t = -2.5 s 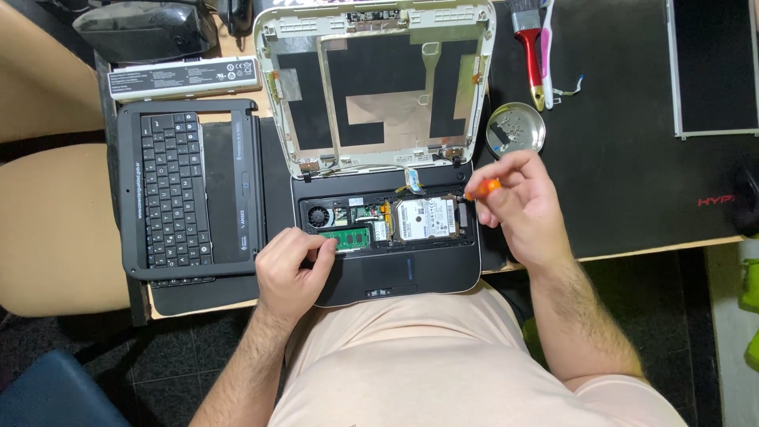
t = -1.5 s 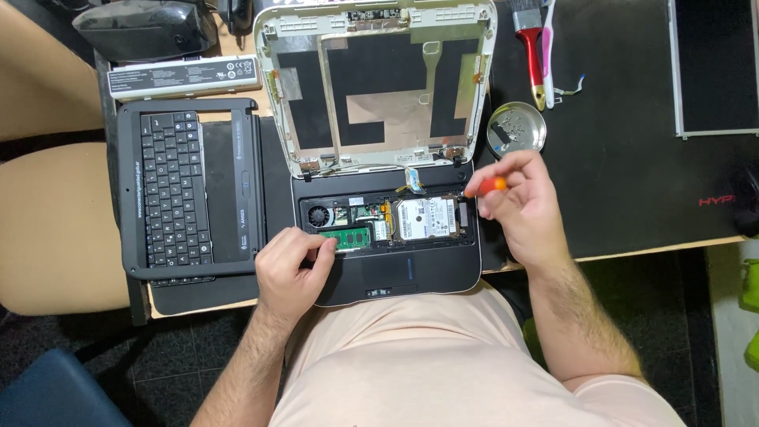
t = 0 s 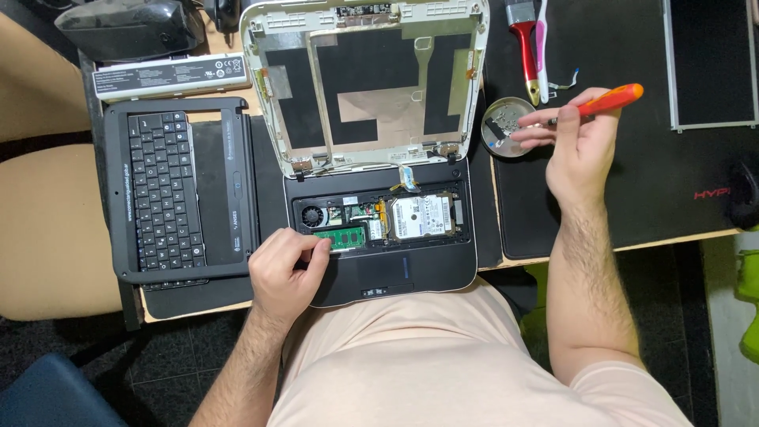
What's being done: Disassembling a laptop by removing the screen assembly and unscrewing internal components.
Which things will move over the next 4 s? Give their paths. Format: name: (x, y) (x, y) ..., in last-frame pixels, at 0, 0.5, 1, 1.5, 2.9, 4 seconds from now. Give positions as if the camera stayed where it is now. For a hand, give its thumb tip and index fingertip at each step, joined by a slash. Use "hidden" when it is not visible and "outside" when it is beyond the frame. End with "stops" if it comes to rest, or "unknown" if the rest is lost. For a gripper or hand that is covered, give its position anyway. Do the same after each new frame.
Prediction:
orange-handled screwdriver: (581, 109) (531, 152) (454, 216) (411, 226) (383, 242) (377, 246)
right hand: (572, 101)/(571, 107) (511, 147)/(531, 134) (440, 223)/(481, 192) (398, 230)/(424, 206) (379, 246)/(384, 231) (381, 250)/(369, 239)

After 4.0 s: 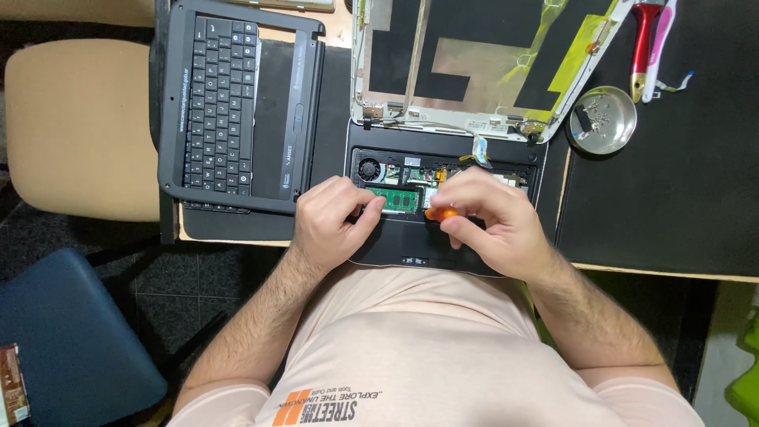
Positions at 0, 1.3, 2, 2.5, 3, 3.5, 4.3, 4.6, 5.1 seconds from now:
orange-handled screwdriver: (441, 213) (448, 213) (443, 220) (437, 212) (440, 215) (433, 209) (587, 166) (673, 136) (676, 122)
right hand: (444, 219)/(434, 204) (433, 228)/(433, 199) (433, 228)/(426, 200) (442, 209)/(418, 207) (434, 220)/(425, 200) (437, 213)/(420, 200) (617, 168)/(608, 148) (700, 123)/(706, 123) (664, 107)/(662, 108)

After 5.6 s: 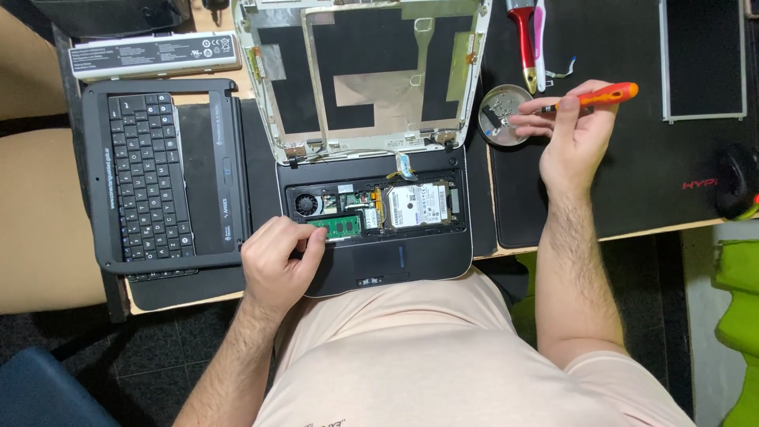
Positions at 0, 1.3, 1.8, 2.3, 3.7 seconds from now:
orange-handled screwdriver: (579, 101) (301, 237) (287, 248) stops
left hand: (320, 224)/(317, 241) (288, 257)/(292, 254) (288, 258)/(291, 257) (285, 258)/(289, 259) (282, 254)/(282, 261)
right hand: (576, 93)/(574, 97) (300, 244)/(288, 228) (292, 257)/(279, 242) (291, 255)/(288, 246) (287, 250)/(284, 245)

